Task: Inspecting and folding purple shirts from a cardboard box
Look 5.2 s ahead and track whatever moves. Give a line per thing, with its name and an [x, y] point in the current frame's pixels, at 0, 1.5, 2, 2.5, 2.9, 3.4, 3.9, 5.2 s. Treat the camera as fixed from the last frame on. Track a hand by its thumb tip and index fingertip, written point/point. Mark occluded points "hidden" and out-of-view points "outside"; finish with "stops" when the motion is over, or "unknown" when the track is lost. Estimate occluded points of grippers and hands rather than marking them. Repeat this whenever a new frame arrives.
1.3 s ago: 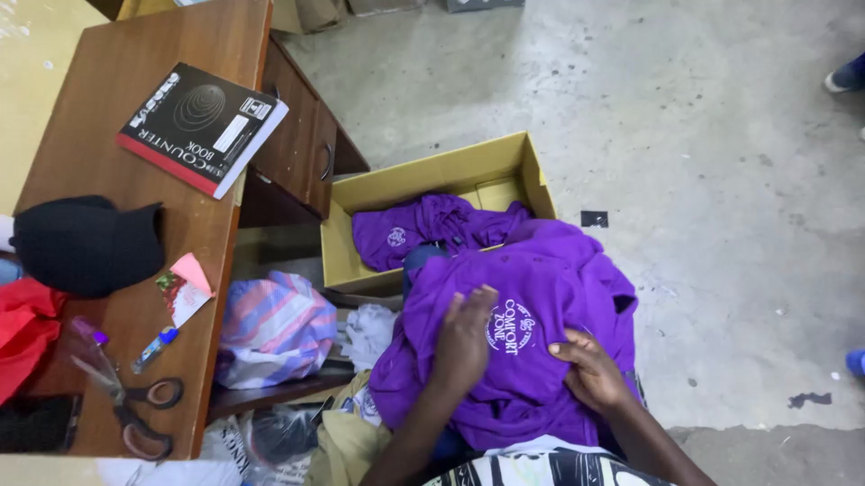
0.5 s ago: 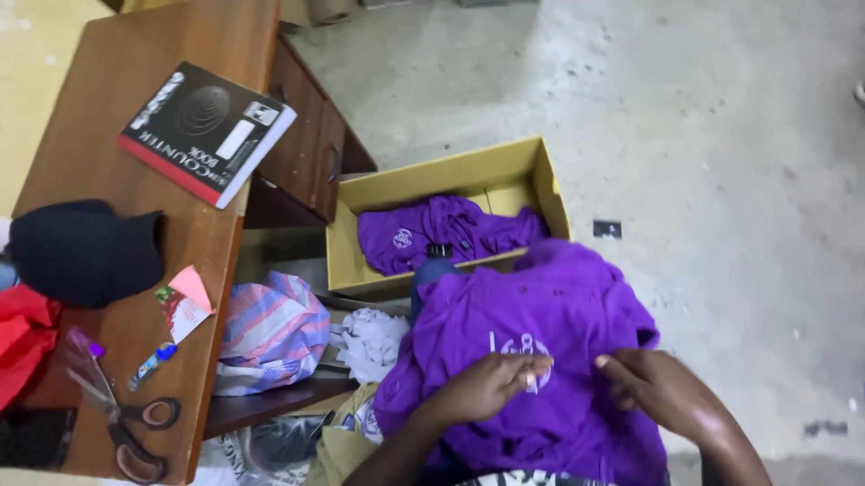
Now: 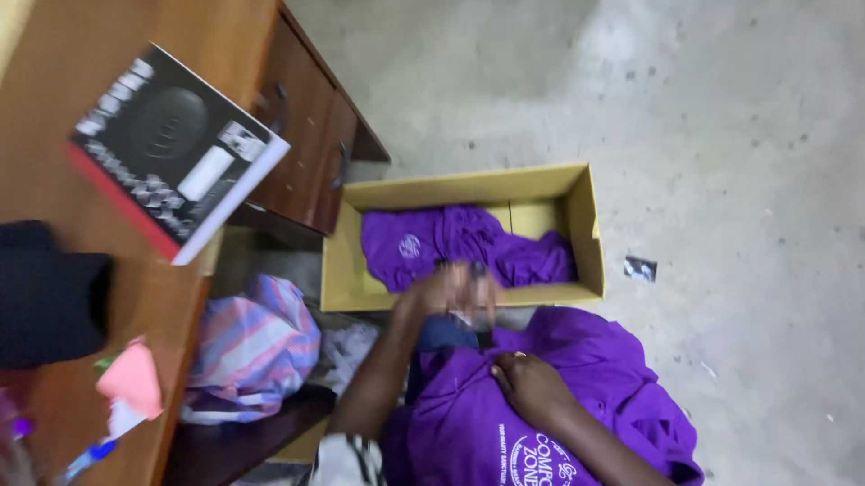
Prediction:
purple polo shirt with white logo: [511, 257] [613, 434] [582, 390] [566, 394] [551, 405] [556, 369] [587, 441] [540, 357]
left hand: [479, 292]/[484, 304] outside [572, 367]/[547, 322] [544, 465]/[557, 454] [403, 343]/[403, 331] [540, 379]/[521, 330] [476, 352]/[478, 336] [549, 370]/[556, 346]
right hand: [496, 372]/[505, 380] [504, 412]/[505, 396] [531, 447]/[525, 445] [564, 279]/[581, 264] [616, 309]/[636, 303] [602, 334]/[614, 318] [588, 429]/[576, 431] [575, 338]/[563, 336]

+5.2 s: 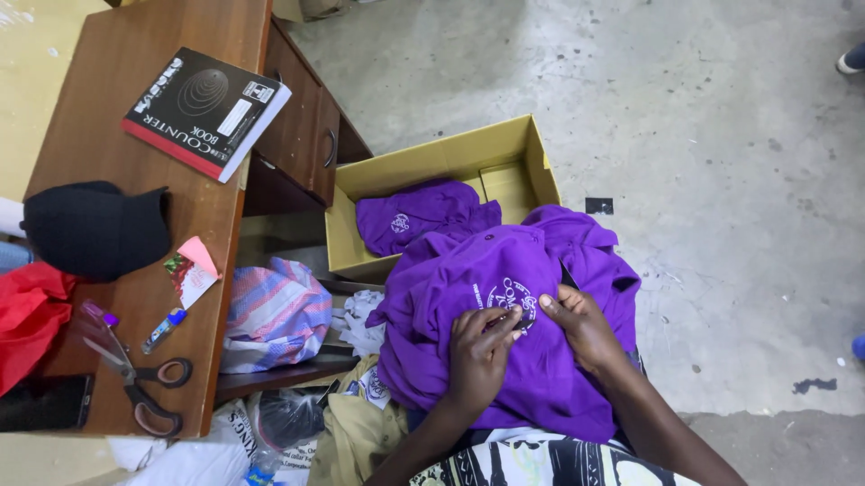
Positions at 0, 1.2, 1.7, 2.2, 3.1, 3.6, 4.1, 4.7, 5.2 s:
right hand: [542, 303]/[531, 302] [538, 321]/[525, 310] [546, 318]/[531, 307] [543, 320]/[529, 311] [543, 323]/[530, 310] [555, 307]/[541, 295] [543, 299]/[539, 303] stops

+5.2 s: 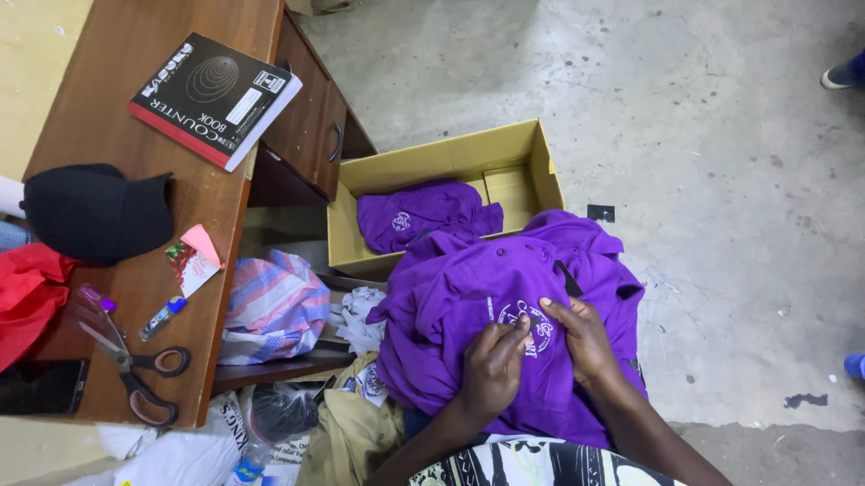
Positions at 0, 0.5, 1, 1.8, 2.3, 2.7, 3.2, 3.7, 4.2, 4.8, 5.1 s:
right hand: [546, 306]/[541, 310] [547, 305]/[538, 301] [547, 306]/[539, 301] [550, 303]/[542, 296] [549, 300]/[541, 292] [546, 301]/[538, 294] [541, 305]/[533, 298] [544, 303]/[535, 296] [548, 302]/[560, 313] stops

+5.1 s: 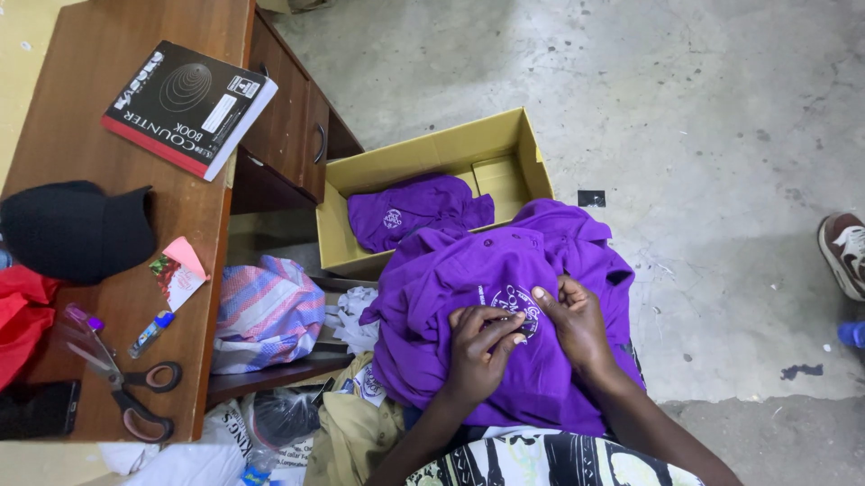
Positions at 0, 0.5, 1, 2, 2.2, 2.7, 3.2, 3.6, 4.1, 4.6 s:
right hand: [537, 295]/[547, 306] [535, 298]/[550, 310] [544, 293]/[535, 295] [542, 292]/[537, 301] [538, 293]/[535, 301] [539, 294]/[539, 305] [536, 296]/[542, 306] [541, 296]/[536, 296] [537, 315]/[527, 302] [538, 314]/[528, 305]

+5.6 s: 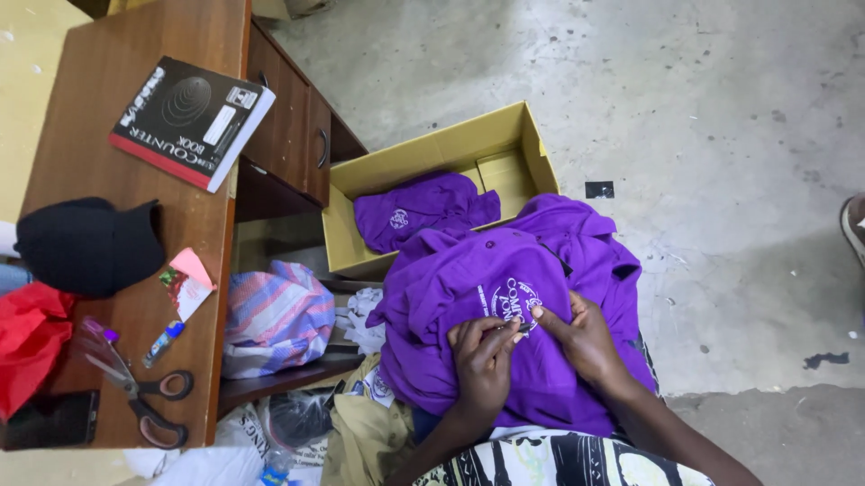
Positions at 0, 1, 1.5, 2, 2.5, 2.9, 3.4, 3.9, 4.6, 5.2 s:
left hand: [517, 336]/[518, 319] [528, 354]/[516, 328] [526, 351]/[515, 329] [531, 354]/[521, 330] [525, 347]/[519, 328] [513, 344]/[502, 324] [515, 340]/[513, 326] [461, 287]/[451, 266] [525, 361]/[550, 339] [421, 316]/[421, 293]
right hand: [537, 313]/[533, 305] [547, 322]/[541, 312] [544, 319]/[538, 309] [546, 320]/[538, 312] [544, 321]/[536, 316] [551, 322]/[547, 313] [550, 328]/[541, 314] [555, 351]/[537, 324] [561, 305]/[551, 293] [553, 330]/[544, 298]

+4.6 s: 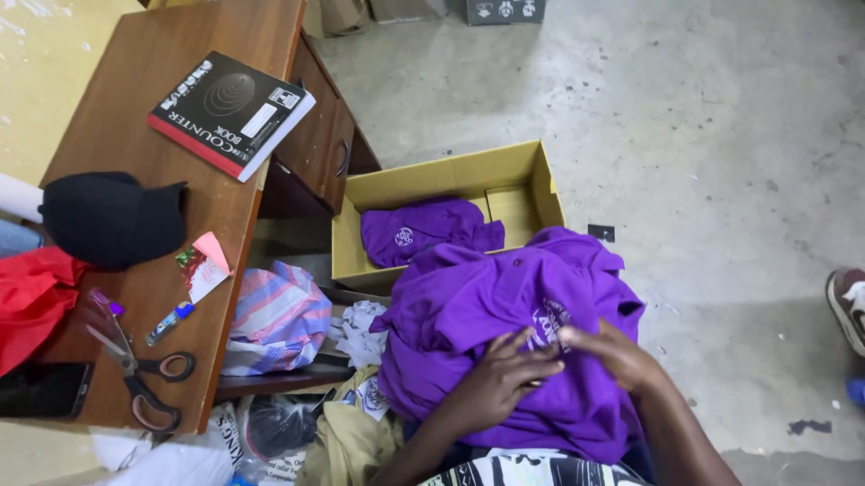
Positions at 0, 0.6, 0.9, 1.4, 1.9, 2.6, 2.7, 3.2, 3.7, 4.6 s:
left hand: [534, 382]/[560, 363] [437, 327]/[439, 305] [513, 353]/[504, 316] [506, 360]/[504, 335] [506, 363]/[507, 336] [507, 358]/[513, 338] stops
right hand: [571, 331]/[560, 319] [560, 355]/[553, 324] [554, 349]/[551, 343] [560, 350]/[555, 335] [561, 350]/[552, 335] [557, 357]/[551, 326] stops

